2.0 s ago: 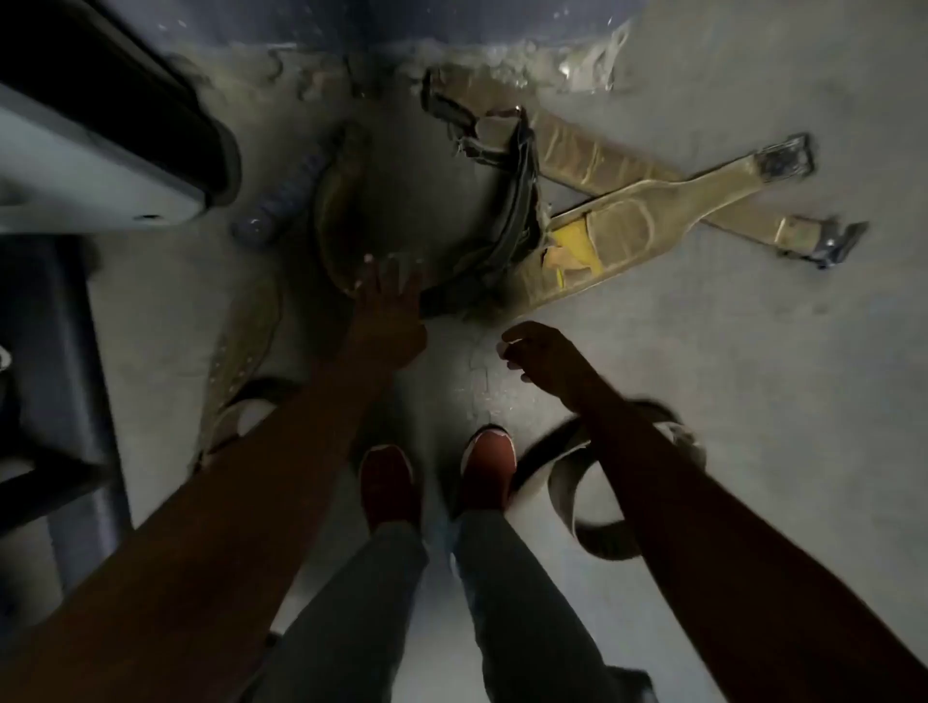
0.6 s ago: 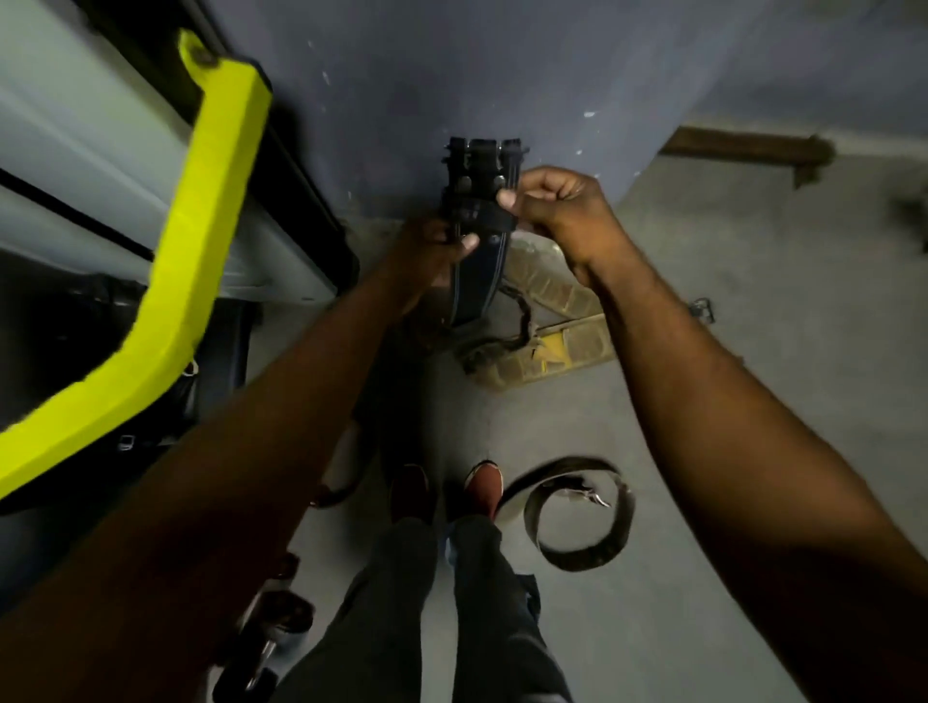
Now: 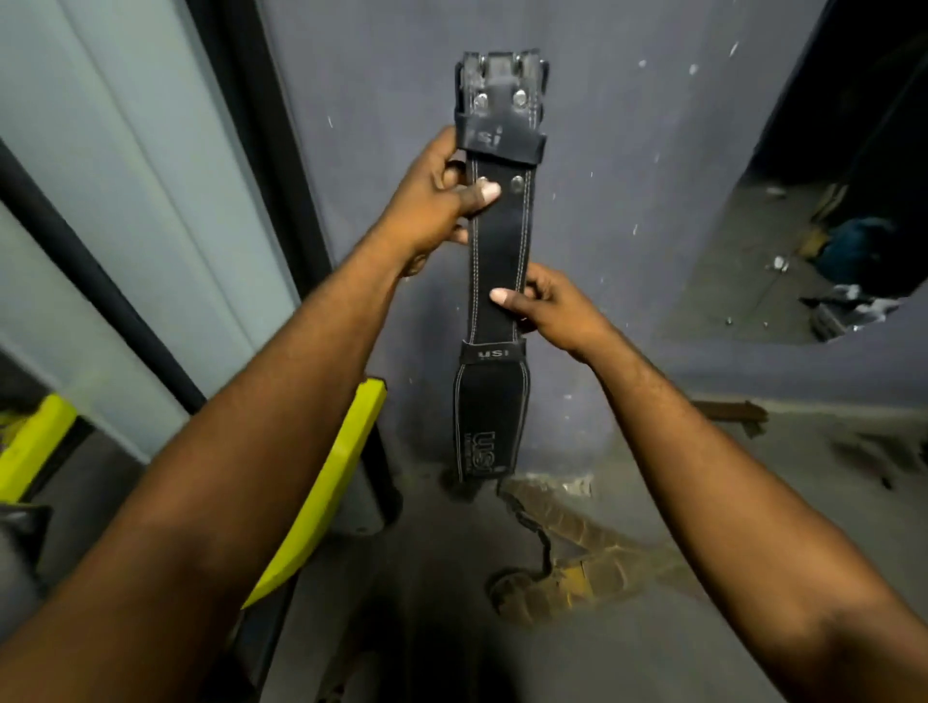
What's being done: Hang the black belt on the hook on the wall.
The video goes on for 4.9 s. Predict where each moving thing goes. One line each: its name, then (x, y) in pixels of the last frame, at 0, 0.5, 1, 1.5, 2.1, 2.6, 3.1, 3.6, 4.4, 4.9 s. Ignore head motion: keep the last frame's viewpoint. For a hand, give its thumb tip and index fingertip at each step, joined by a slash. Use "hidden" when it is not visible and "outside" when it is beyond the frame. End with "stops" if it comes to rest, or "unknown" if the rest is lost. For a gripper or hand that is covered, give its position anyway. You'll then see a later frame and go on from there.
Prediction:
black USI weightlifting belt: (490, 406) (543, 295) (563, 219) (554, 206) (507, 217) (496, 166) (529, 169) (566, 186) (554, 267) (553, 339)
left hand: (490, 196)/(488, 142) (532, 7)/outside outside outside outside (495, 90)/(504, 38) (511, 201)/(509, 151) (520, 295)/(538, 252) outside outside
right hand: (496, 299)/(490, 282) (549, 76)/(539, 62) (561, 95)/(563, 63) (552, 168)/(565, 123) outside outside outside outside outside outside

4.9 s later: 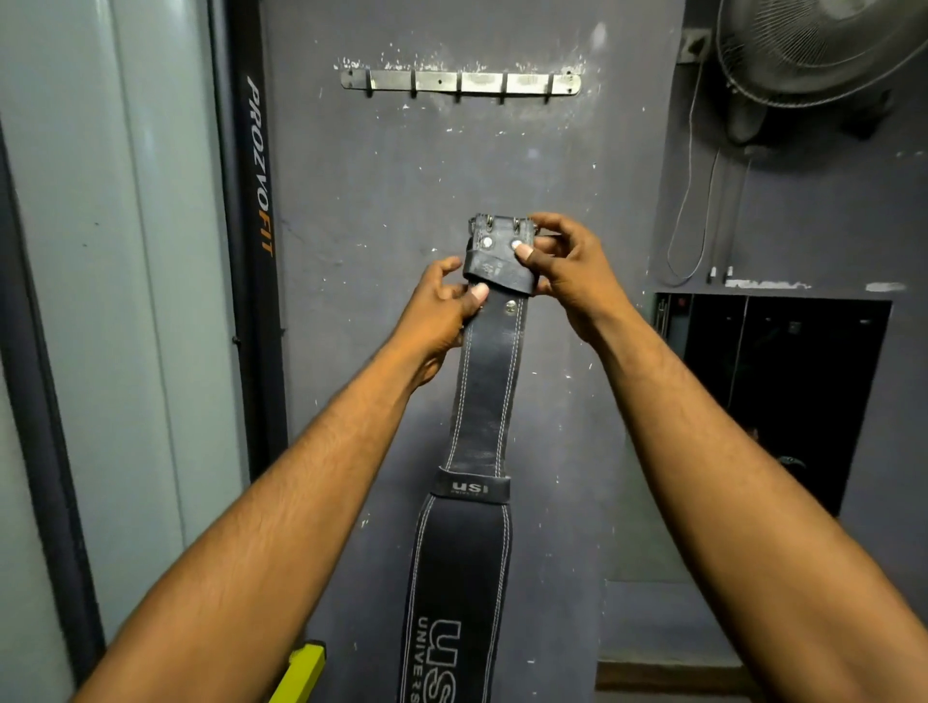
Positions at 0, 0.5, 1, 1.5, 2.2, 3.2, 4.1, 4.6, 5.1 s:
black USI weightlifting belt: (458, 587) (510, 579) (508, 514) (492, 400) (551, 322) (532, 333) (546, 335) (543, 338) (543, 353)
left hand: (479, 290)/(467, 265) (473, 263)/(473, 259) (473, 264)/(469, 256) (489, 193)/(481, 175) (541, 112)/(543, 107) (529, 256)/(534, 277) (534, 343)/(525, 336) (529, 423)/(524, 420) (534, 445)/(526, 454)
right hand: (518, 253)/(525, 228) (517, 293)/(525, 276) (510, 285)/(517, 260) (517, 217)/(530, 192) (562, 121)/(559, 105) (541, 273)/(544, 279) (545, 347)/(561, 359) (535, 421)/(545, 431) (546, 443)/(561, 453)

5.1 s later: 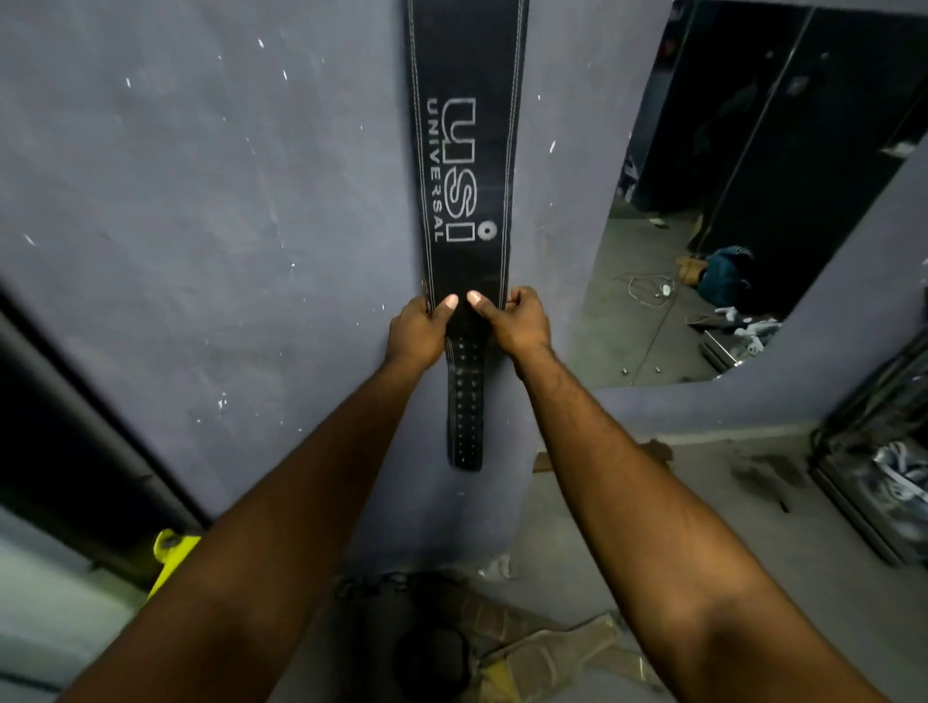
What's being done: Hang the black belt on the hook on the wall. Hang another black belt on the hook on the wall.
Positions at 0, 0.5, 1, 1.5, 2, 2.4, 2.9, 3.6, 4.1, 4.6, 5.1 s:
black USI weightlifting belt: (467, 116) (438, 361) stops
black belt with red logo and tan lining: (525, 667) (525, 667) (525, 667) (525, 667) (447, 701) (422, 686) outside (418, 695) (442, 699) (475, 515) (433, 428)
left hand: (452, 295)/(441, 304) (409, 541)/(408, 564) outside outside/(412, 694) outside outside/(465, 665) outside (429, 662)/(440, 656) (435, 545)/(450, 517) (423, 304)/(431, 178) unknown
right hand: (470, 291)/(495, 302) (457, 536)/(464, 553) outside outside outside (495, 695)/(478, 687) (515, 695)/outside (480, 631)/(479, 634) (443, 627)/(441, 596) (458, 374)/(444, 371) (344, 216)/(369, 196)

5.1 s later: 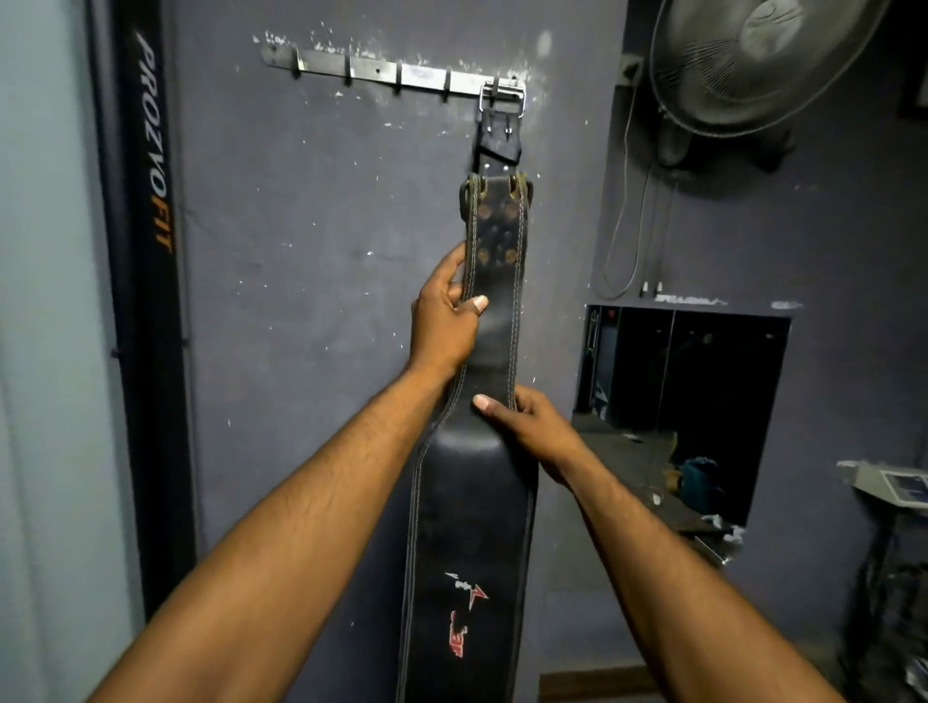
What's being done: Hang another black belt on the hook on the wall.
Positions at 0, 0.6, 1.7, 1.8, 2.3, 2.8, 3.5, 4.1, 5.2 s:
black belt with red logo and tan lining: (467, 558) (440, 550) (447, 506) (452, 511) (438, 547) (458, 572) (425, 554) (406, 409) (430, 359)
left hand: (478, 306)/(468, 247) (447, 269)/(432, 207) (437, 424)/(430, 373) (438, 428)/(431, 382) (406, 177)/(423, 209) (422, 196)/(431, 238) (442, 221)/(430, 205) (407, 156)/(396, 121) (433, 208)/(426, 200)
right hand: (473, 402)/(473, 398) (459, 494)/(459, 489) (476, 259)/(477, 250) (476, 256)/(478, 247) (449, 309)/(445, 298) (453, 353)/(451, 333) (462, 273)/(499, 215) (432, 172)/(462, 125) (437, 215)/(460, 183)

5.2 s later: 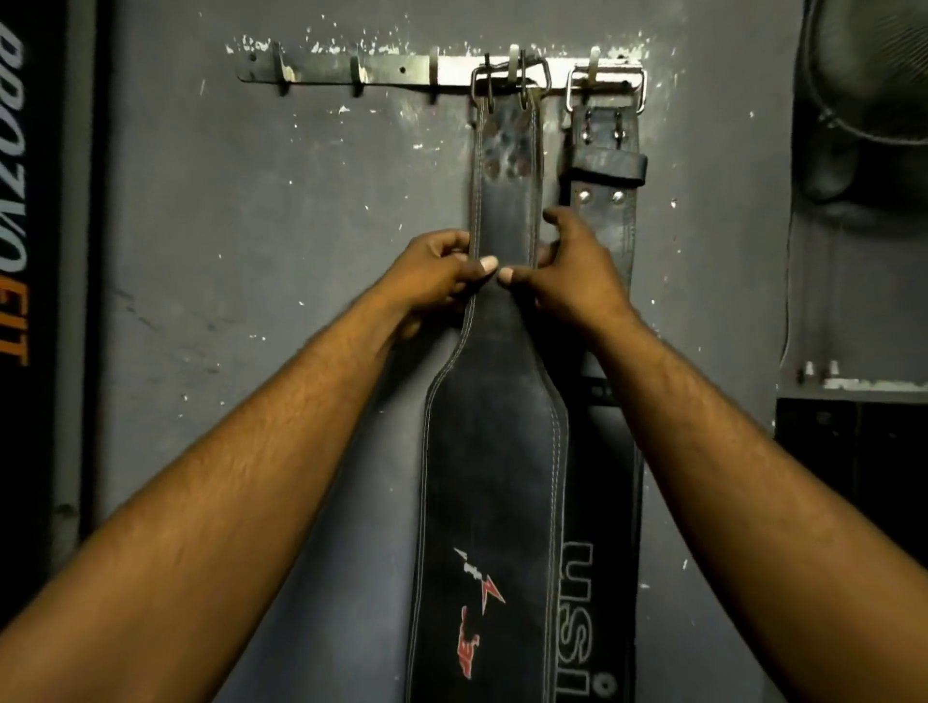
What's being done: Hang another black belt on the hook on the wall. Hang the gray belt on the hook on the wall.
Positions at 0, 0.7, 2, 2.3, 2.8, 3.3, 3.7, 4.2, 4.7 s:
left hand: (491, 268)/(479, 257) (468, 413)/(463, 380) outside outside outside unknown
right hand: (498, 278)/(537, 224) (505, 439)/(545, 417) outside outside outside unknown

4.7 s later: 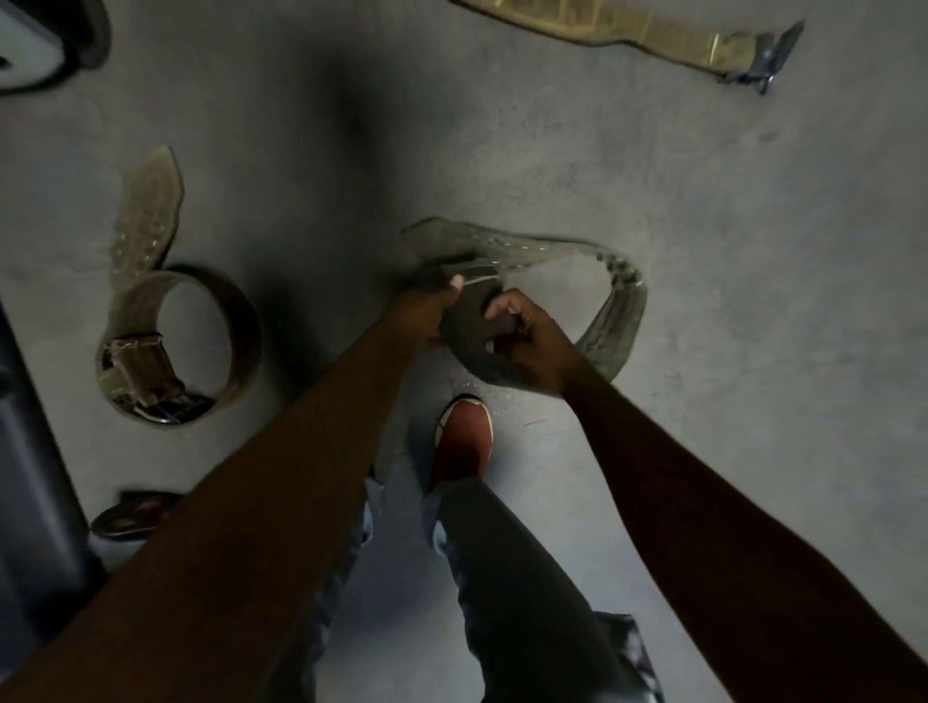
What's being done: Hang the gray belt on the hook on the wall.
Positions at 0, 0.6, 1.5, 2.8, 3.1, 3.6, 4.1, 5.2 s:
gray suede belt: (558, 312) (619, 270) hidden hidden hidden hidden hidden hidden
left hand: (460, 281)/(458, 293) (503, 71)/(506, 61) unknown
right hand: (499, 346)/(492, 325) (635, 61)/outside unknown

